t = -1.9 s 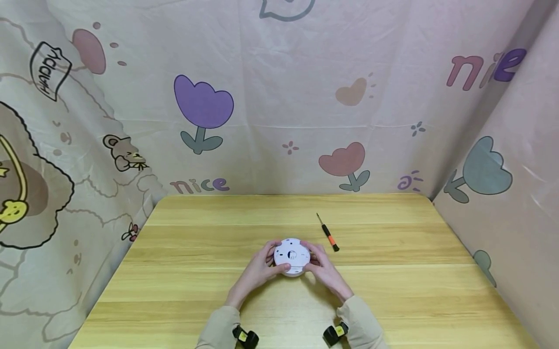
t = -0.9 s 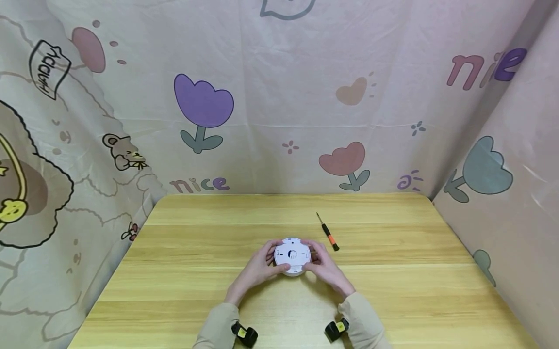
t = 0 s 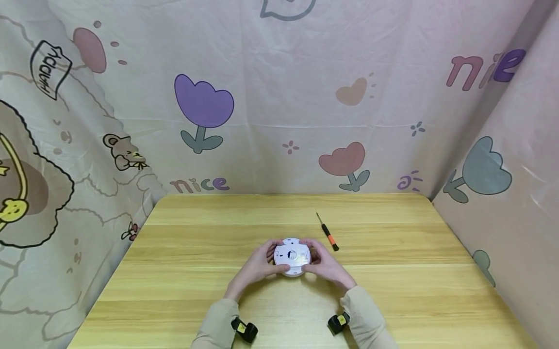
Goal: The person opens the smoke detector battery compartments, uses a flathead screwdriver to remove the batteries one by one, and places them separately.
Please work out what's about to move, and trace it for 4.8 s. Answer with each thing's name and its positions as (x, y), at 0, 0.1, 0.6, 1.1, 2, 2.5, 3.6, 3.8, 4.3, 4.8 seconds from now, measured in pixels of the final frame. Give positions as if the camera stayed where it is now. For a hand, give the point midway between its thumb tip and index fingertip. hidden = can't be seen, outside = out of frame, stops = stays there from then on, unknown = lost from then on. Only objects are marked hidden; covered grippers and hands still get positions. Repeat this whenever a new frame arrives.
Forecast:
white oblong mounting plate: (293, 255) (293, 255) (292, 255) (292, 256) (291, 255) (293, 253) (308, 248) (312, 247) (327, 242) (344, 238)
right hand: (295, 258) (295, 258) (295, 258) (293, 258) (292, 259) (294, 258) (309, 255) (313, 253) (330, 250) (346, 246)

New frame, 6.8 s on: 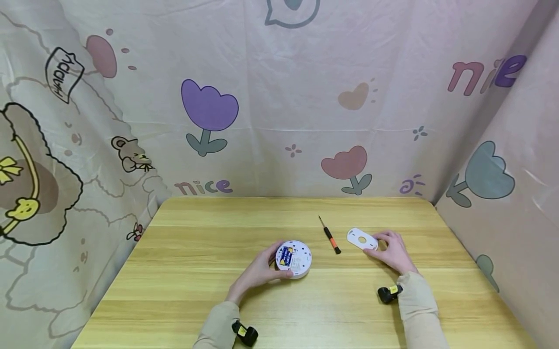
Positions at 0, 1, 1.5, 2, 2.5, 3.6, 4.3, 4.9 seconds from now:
right hand: (366, 247) (340, 245) (327, 243) (325, 244) (327, 244) (322, 236) stops

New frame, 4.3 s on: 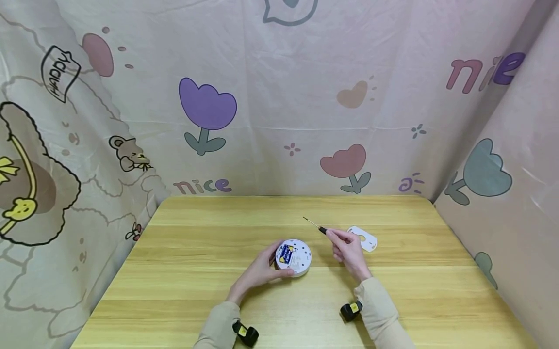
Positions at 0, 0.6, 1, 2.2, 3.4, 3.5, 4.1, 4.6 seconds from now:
orange and black screwdriver: (326, 232) (326, 233) (326, 233) (322, 239) (324, 246) (323, 247) (322, 246) (318, 244)
right hand: (322, 234) (321, 237) (320, 237) (318, 243) (320, 250) (319, 251) (316, 251) (312, 248)

